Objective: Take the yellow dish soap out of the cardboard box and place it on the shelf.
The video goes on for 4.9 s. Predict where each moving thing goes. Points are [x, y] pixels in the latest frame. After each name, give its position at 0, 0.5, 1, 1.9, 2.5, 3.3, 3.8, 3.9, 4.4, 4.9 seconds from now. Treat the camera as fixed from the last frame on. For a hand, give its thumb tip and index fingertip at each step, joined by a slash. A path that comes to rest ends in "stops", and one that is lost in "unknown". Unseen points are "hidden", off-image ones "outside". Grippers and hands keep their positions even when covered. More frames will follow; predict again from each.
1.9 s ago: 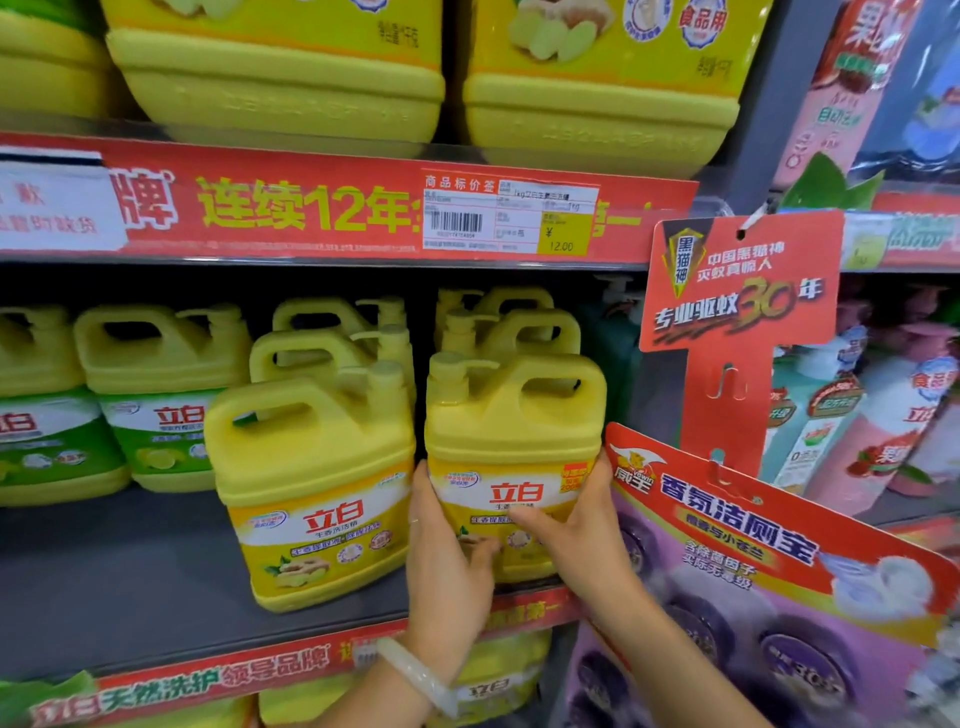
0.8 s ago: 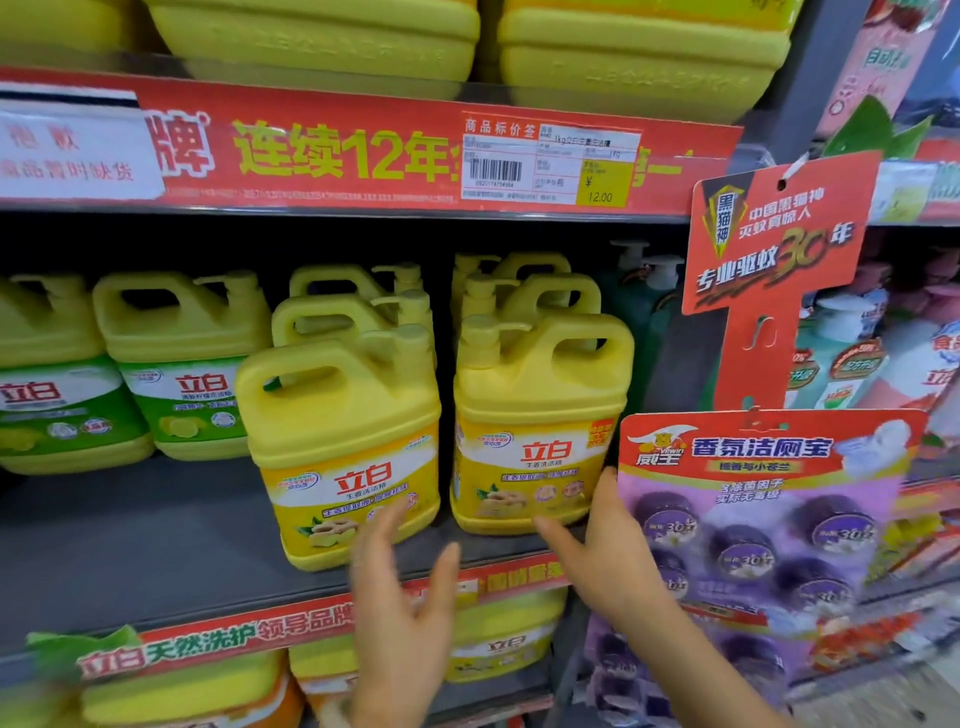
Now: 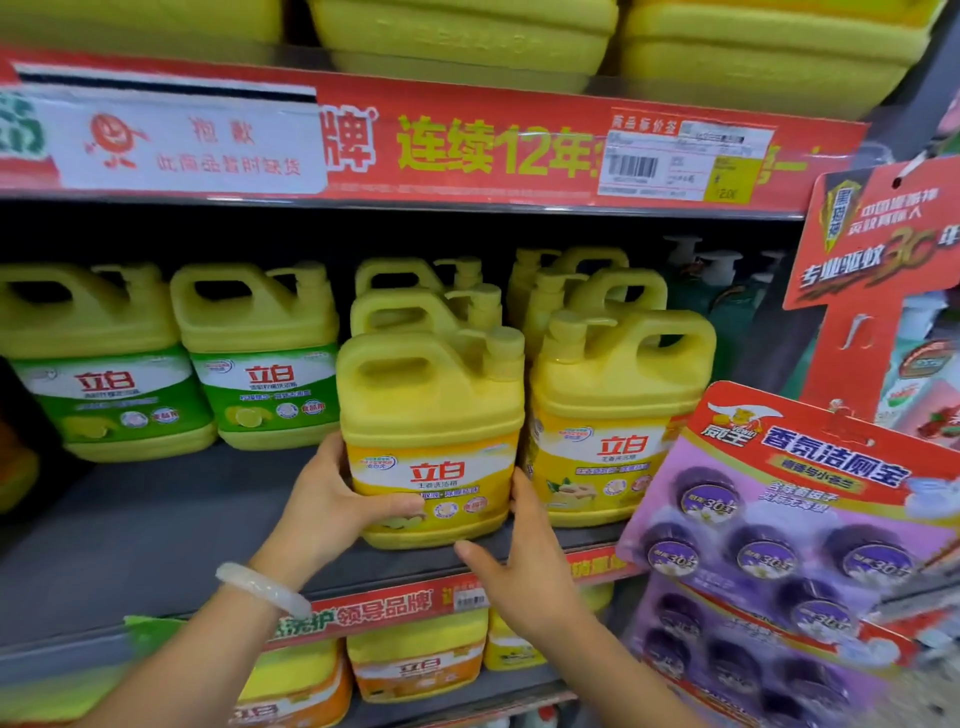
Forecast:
yellow dish soap jug with green label: hidden hidden outside outside outside outside [142, 536] [170, 505] [271, 442] [312, 421]
left hand: [422, 508]/[381, 437] [412, 549]/[345, 469] outside outside outside outside outside [47, 663]/[24, 539] [214, 509]/[170, 451] [249, 470]/[202, 414]
right hand: [457, 532]/[513, 452] [459, 557]/[494, 497] outside outside outside outside outside/[189, 500] [43, 639]/[200, 471] [226, 488]/[291, 426] [270, 448]/[329, 443]

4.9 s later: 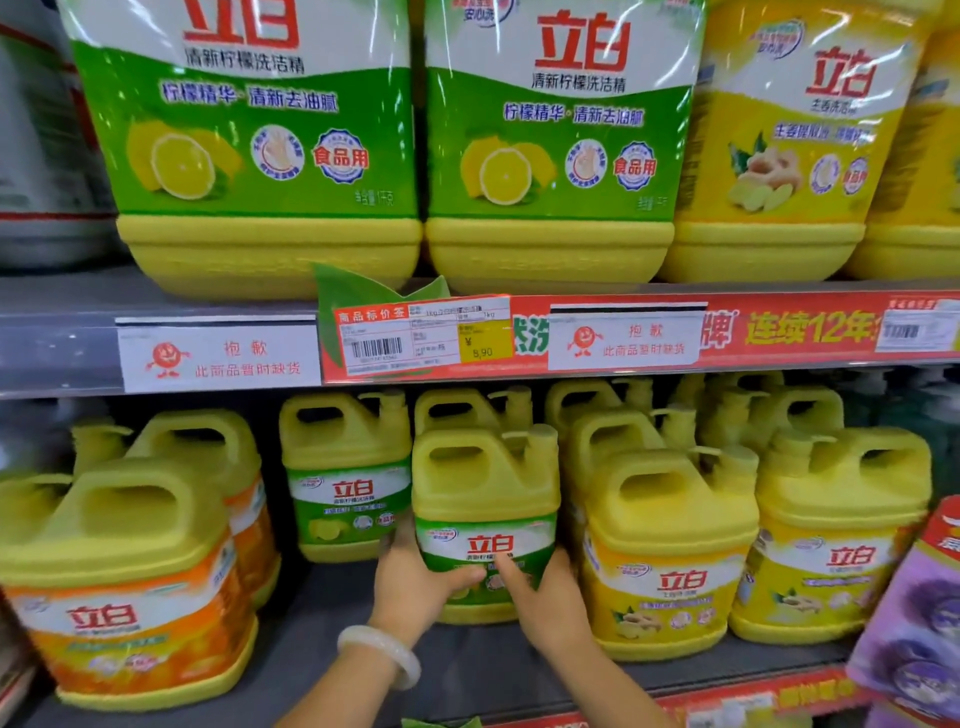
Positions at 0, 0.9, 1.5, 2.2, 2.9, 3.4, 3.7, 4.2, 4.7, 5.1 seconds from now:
yellow dish soap jug with green label: [485, 525] [517, 498] stops
yellow dish soap jug with green label: outside outside outside outside outside outside [326, 618] [325, 589] [330, 550] [336, 537]
left hand: [483, 574]/[431, 520] outside outside outside outside outside [321, 714]/[249, 623] [318, 665]/[263, 615] [316, 626]/[259, 608] [320, 614]/[268, 583]
right hand: [494, 553]/[531, 549] outside outside outside outside outside [309, 684]/[408, 566] [338, 659]/[395, 582] [355, 629]/[409, 608] [349, 609]/[402, 615]

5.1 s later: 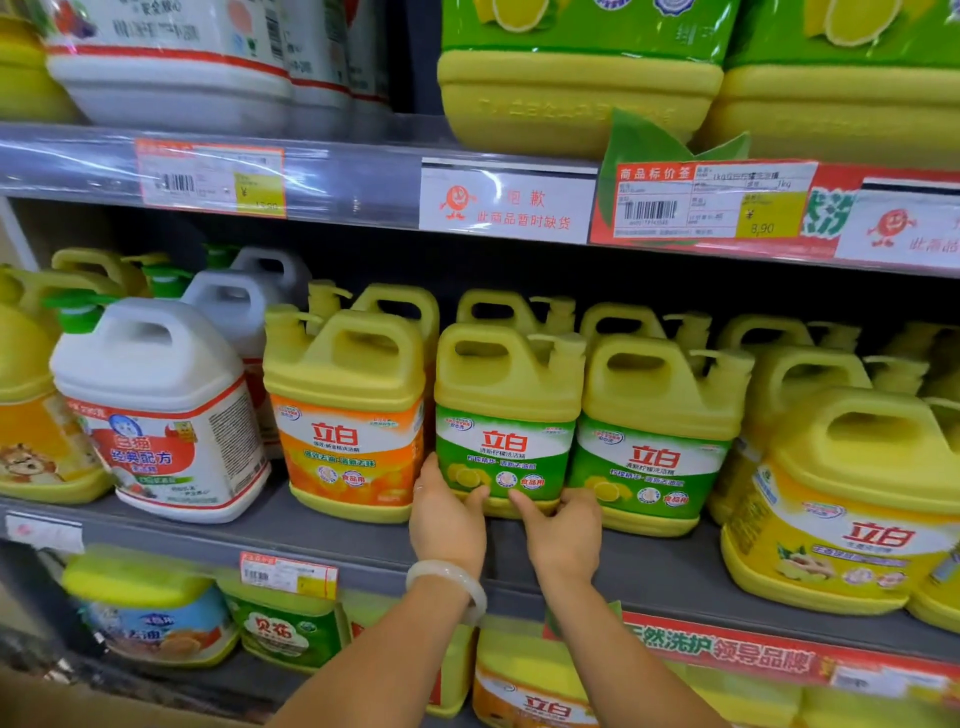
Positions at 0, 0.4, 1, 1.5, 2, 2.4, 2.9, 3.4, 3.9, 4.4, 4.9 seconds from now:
yellow dish soap jug with green label: outside outside outside outside outside outside [372, 617] [612, 437] [627, 473] [649, 476] [676, 469]
left hand: [483, 482]/[440, 447] [431, 562]/[415, 529] outside outside outside outside outside/[283, 640] [610, 530]/[541, 462] [625, 536]/[579, 482] [630, 539]/[587, 481] [369, 677]/[355, 635]
right hand: [503, 485]/[544, 504] [465, 521]/[482, 509] outside outside outside outside outside/[422, 670] [626, 538]/[717, 465] [651, 549]/[717, 487] [660, 550]/[708, 498] [446, 686]/[462, 645]

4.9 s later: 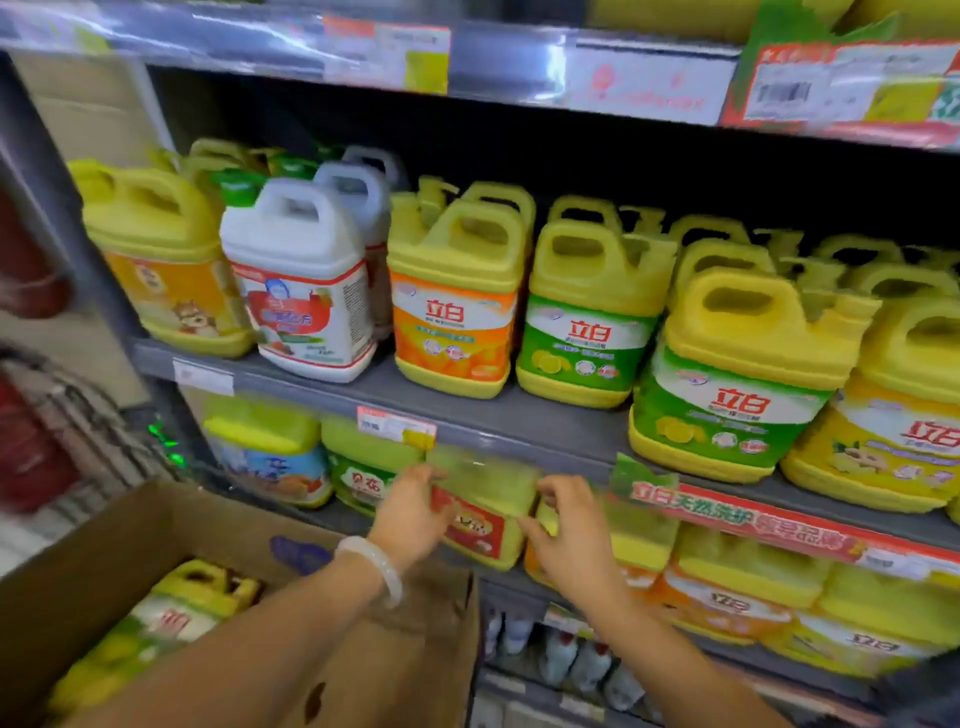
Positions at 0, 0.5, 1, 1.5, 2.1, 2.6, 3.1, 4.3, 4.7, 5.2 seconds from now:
yellow dish soap jug with green label: [158, 630] [158, 630] [154, 643] [175, 671] [248, 585] [524, 380] [567, 344] stops
left hand: [458, 505]/[444, 478] [133, 643]/[106, 626] [141, 660]/[93, 645] [166, 692]/[146, 667] [223, 643]/[191, 583] [499, 464]/[462, 381] [548, 401]/[509, 339] [425, 385]/[378, 326] [440, 357]/[412, 307] [433, 353]/[408, 310]
right hand: [520, 516]/[532, 491] [222, 653]/[257, 611] [127, 664]/[183, 660] [163, 698]/[203, 684] [236, 633]/[305, 589] [513, 454]/[588, 403] [562, 397]/[625, 364] [407, 402]/[466, 357] [430, 369]/[493, 332] [427, 372]/[487, 325]

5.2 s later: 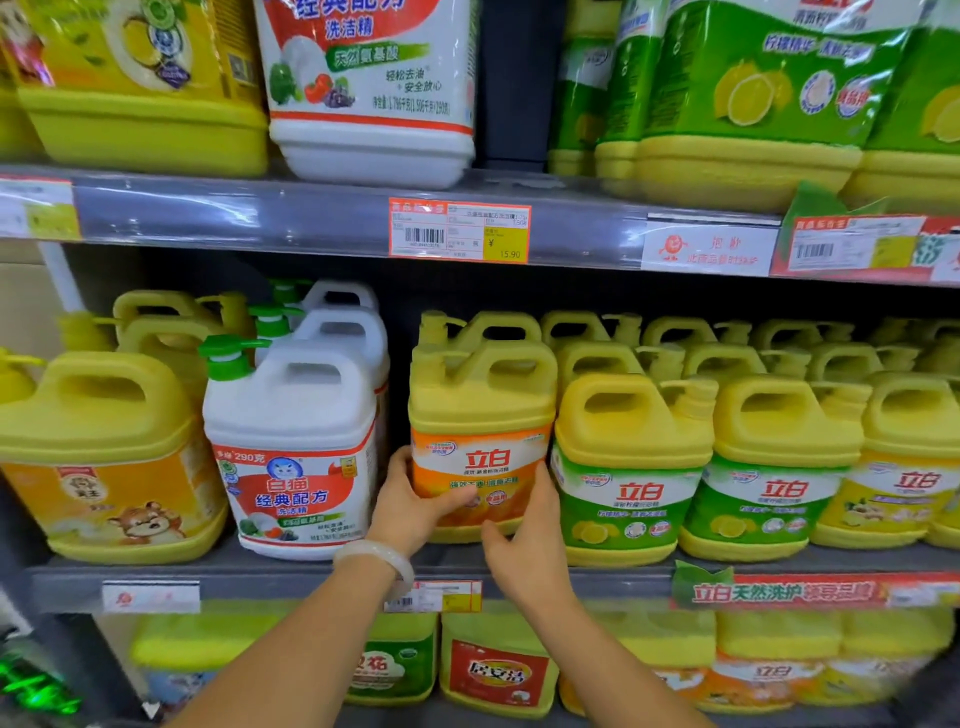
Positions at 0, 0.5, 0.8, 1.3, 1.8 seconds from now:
yellow dish soap jug with orange label: [480, 438] [470, 455] [463, 454] stops
left hand: [475, 494]/[427, 447] [458, 509]/[413, 462] [437, 497]/[409, 491] [459, 539]/[430, 515] [591, 569]/[589, 520]
right hand: [481, 520]/[530, 453] [472, 538]/[526, 460] [472, 548]/[511, 477] [530, 569]/[546, 526] [598, 566]/[602, 524]

